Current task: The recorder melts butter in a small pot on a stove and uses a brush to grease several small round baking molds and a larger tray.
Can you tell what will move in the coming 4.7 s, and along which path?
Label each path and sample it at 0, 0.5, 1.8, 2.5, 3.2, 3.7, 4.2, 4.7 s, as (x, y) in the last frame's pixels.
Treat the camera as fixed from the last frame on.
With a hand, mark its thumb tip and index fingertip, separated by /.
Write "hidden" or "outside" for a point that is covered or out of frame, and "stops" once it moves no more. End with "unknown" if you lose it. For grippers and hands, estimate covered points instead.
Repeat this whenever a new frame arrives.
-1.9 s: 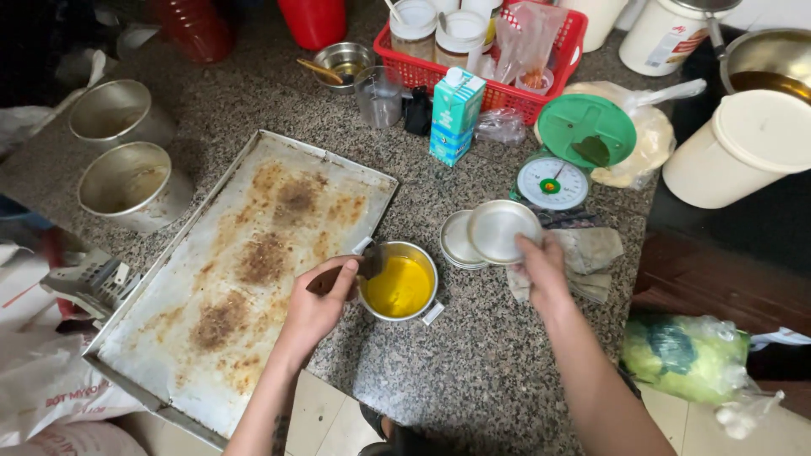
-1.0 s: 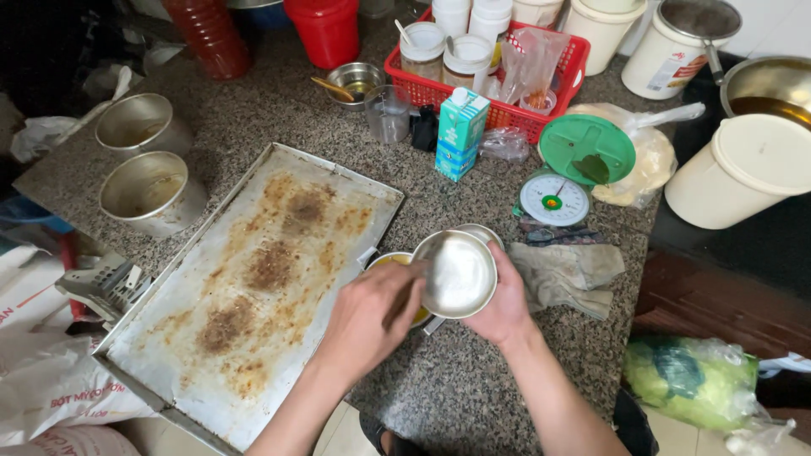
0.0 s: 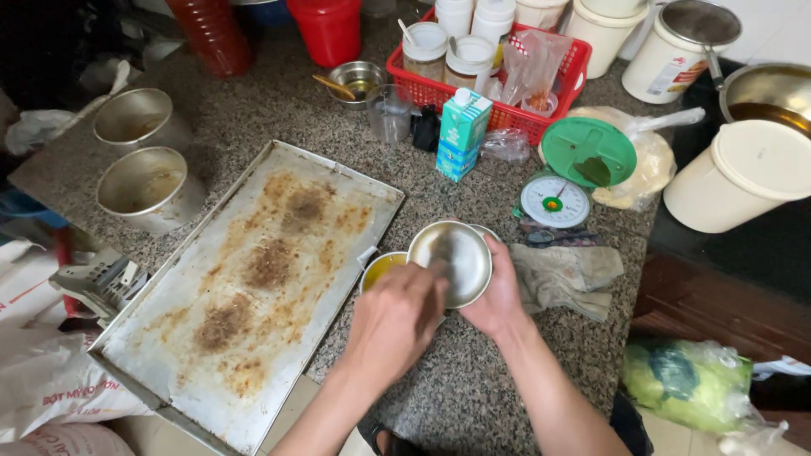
wooden-handled pastry brush: (437, 263) (428, 317) (394, 254) (374, 249) (388, 291) (432, 281) (436, 273) (437, 302)
small round metal baking mold: (450, 263) (454, 263) (495, 255) (485, 262) (472, 263) (456, 269) (457, 265) (458, 261)
left hand: (432, 284)/(440, 276) (444, 331)/(450, 322) (409, 253)/(396, 266) (382, 242)/(388, 240) (390, 299)/(397, 289) (422, 310)/(437, 294) (417, 303)/(440, 283) (440, 307)/(438, 313)
right hand: (485, 238)/(449, 224) (481, 226)/(438, 229) (532, 225)/(500, 228) (522, 231)/(488, 236) (506, 229)/(475, 235) (485, 234)/(448, 231) (483, 230)/(443, 232) (485, 219)/(449, 221)

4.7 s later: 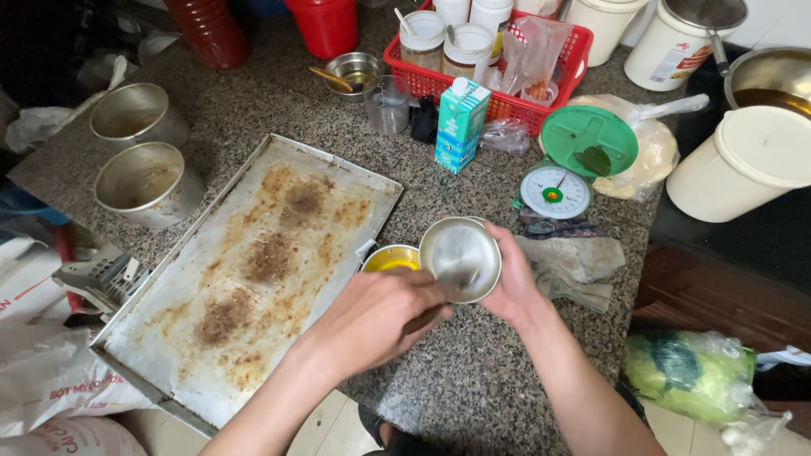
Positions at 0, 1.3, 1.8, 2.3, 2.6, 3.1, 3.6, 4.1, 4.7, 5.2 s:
wooden-handled pastry brush: (438, 301) (449, 252) (439, 322) (450, 302) (459, 283) (437, 294) (401, 278) (215, 291) (218, 281) (235, 254)
small round metal baking mold: (460, 260) (462, 260) (462, 258) (464, 254) (455, 263) (458, 261) (405, 254) (331, 196) (291, 156) (291, 156)
left hand: (441, 306)/(439, 312) (431, 280)/(449, 260) (444, 333)/(455, 324) (443, 319)/(449, 312) (436, 317)/(458, 301) (431, 315)/(439, 302) (386, 318)/(407, 295) (214, 305)/(217, 289) (218, 292)/(218, 282) (229, 264)/(237, 253)
right hand: (487, 217)/(451, 219) (496, 224)/(447, 214) (495, 225)/(446, 214) (500, 221)/(448, 207) (484, 224)/(434, 219) (495, 226)/(444, 215) (442, 221)/(409, 226) (363, 194)/(353, 202) (321, 164)/(329, 165) (476, 188)/(484, 195)

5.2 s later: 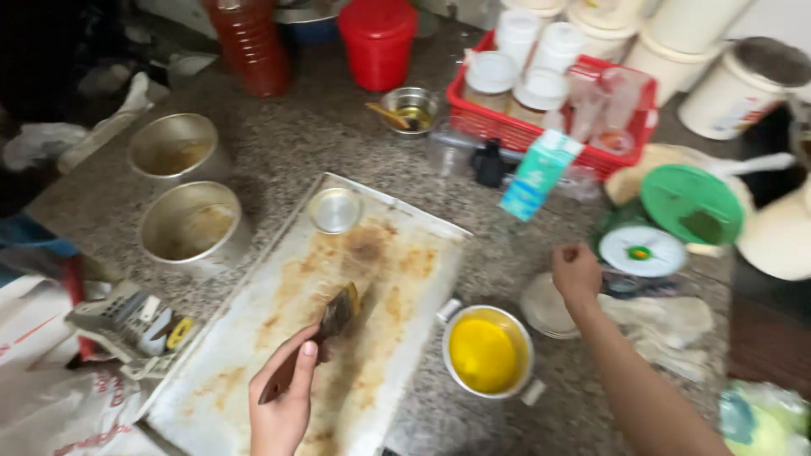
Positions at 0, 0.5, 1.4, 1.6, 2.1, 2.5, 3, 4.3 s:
wooden-handled pastry brush: (317, 336) (423, 363) (511, 333) (536, 339) (547, 383) (664, 447) (631, 399) outside
small round metal baking mold: (551, 304) (551, 304) (673, 359) (668, 359) (631, 359) (604, 383) (621, 382) (636, 377)
left hand: (313, 350)/(317, 333) (428, 373)/(427, 355) (528, 343)/(514, 344) (562, 347)/(549, 342) (556, 390)/(556, 377) outside (626, 424)/(620, 425) outside
right hand: (558, 250)/(564, 257) (601, 293)/(607, 297) (733, 340)/(664, 318) (724, 336)/(652, 318) (676, 324)/(617, 314) (639, 344)/(580, 342) (661, 347)/(595, 332) (667, 335)/(605, 323)

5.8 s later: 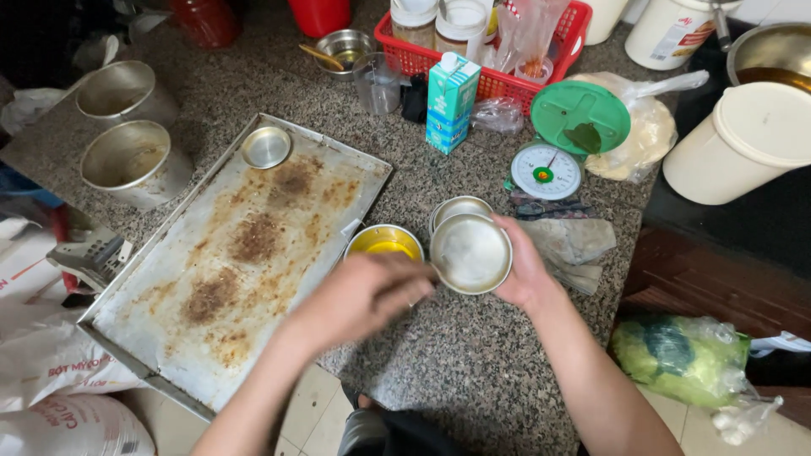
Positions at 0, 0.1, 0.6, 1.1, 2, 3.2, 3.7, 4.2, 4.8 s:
wooden-handled pastry brush: (408, 284) (366, 242) (385, 240) (366, 249) (434, 286) (440, 241) (435, 289) (435, 299) (385, 296)
small round metal baking mold: (470, 253) (481, 250) (483, 260) (471, 257) (464, 259) (463, 246) (460, 249) (447, 244) (429, 241)
left hand: (425, 288)/(435, 286) (383, 238)/(391, 234) (398, 244)/(387, 256) (369, 256)/(376, 241) (432, 305)/(437, 296) (434, 263)/(440, 252) (450, 297)/(453, 300) (431, 312)/(439, 307) (394, 308)/(412, 295)
right hand: (493, 210)/(461, 218) (514, 213)/(481, 218) (523, 227)/(479, 232) (508, 224)/(475, 229) (494, 225)/(455, 222) (497, 205)/(455, 201) (499, 214)/(457, 203) (490, 220)/(447, 197) (461, 216)/(425, 194)

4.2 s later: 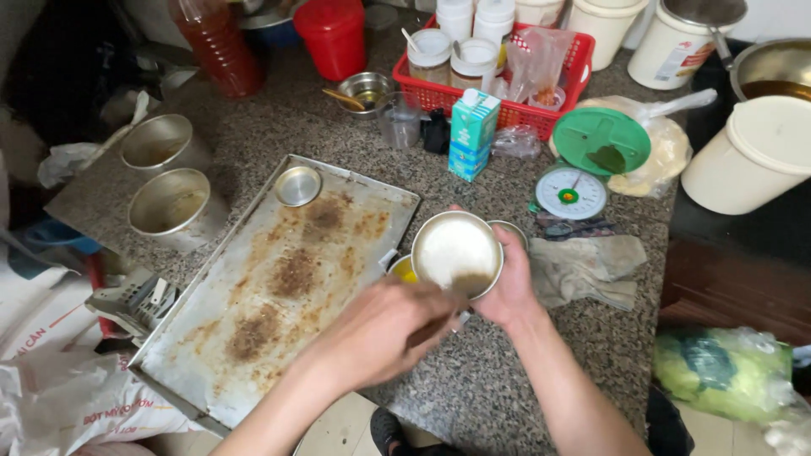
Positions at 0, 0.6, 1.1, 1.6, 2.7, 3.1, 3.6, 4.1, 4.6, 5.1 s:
wooden-handled pastry brush: (450, 308) (401, 309) (399, 271) (347, 303) (264, 311) (264, 303) (354, 260) (431, 249) (432, 248) (449, 278)
small round metal baking mold: (456, 256) (434, 254) (421, 248) (393, 255) (378, 205) stops
small round metal baking mold: (512, 237) (512, 237) (512, 237) (512, 237) (512, 237) (512, 237) (525, 216) (560, 244) (545, 262) (498, 273)
left hand: (447, 321)/(455, 316) (411, 319)/(428, 306) (364, 293)/(398, 290) (354, 320)/(369, 303) (272, 310)/(277, 303) (263, 311)/(270, 298) (371, 263)/(372, 255) (442, 254)/(434, 263) (443, 244)/(444, 236) (460, 284)/(465, 260)
right hand: (497, 230)/(453, 210) (468, 227)/(431, 208) (455, 220)/(419, 200) (420, 222)/(384, 218) (420, 194)/(420, 192) (509, 230)/(528, 236) (539, 209)/(552, 213) (608, 223)/(560, 214) (581, 230)/(535, 234) (529, 239)/(486, 246)

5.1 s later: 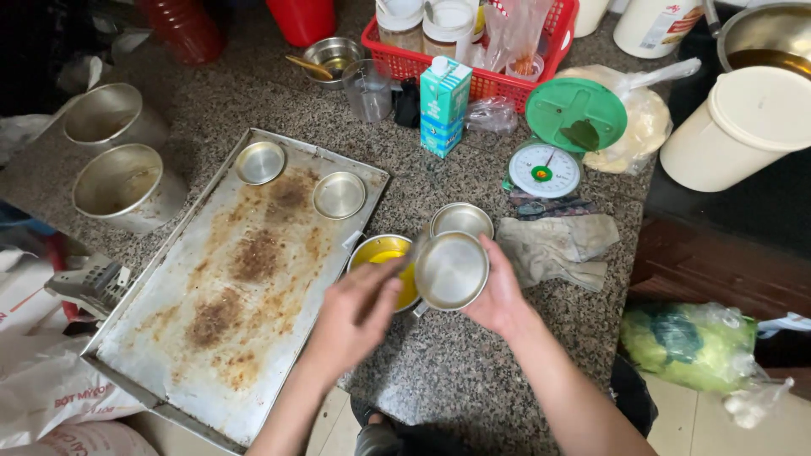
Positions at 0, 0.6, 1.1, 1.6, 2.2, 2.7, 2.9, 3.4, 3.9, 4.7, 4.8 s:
wooden-handled pastry brush: (387, 277) (442, 284) (444, 288) (428, 303) (429, 274) (433, 295) (454, 324) (439, 275) (376, 261) (364, 270) (371, 290)
small round metal baking mold: (451, 270) (445, 273) (452, 268) (454, 274) (456, 277) (464, 272) (464, 269) (462, 276) (485, 271) (481, 272) (473, 269)
left hand: (396, 285)/(405, 259) (434, 298)/(443, 283) (445, 300)/(452, 279) (428, 322)/(440, 301) (419, 313)/(436, 285) (432, 313)/(444, 297) (453, 350)/(467, 332) (421, 316)/(445, 282) (383, 256)/(384, 258) (372, 267)/(378, 254) (381, 289)/(380, 285)
right hand: (484, 235)/(444, 242) (481, 238)/(440, 234) (493, 237)/(451, 230) (485, 230)/(438, 227) (480, 230)/(433, 235) (490, 229)/(440, 230) (492, 225)/(445, 225) (478, 231)/(436, 234) (528, 232)/(485, 243) (518, 234)/(478, 242) (509, 234)/(475, 241)

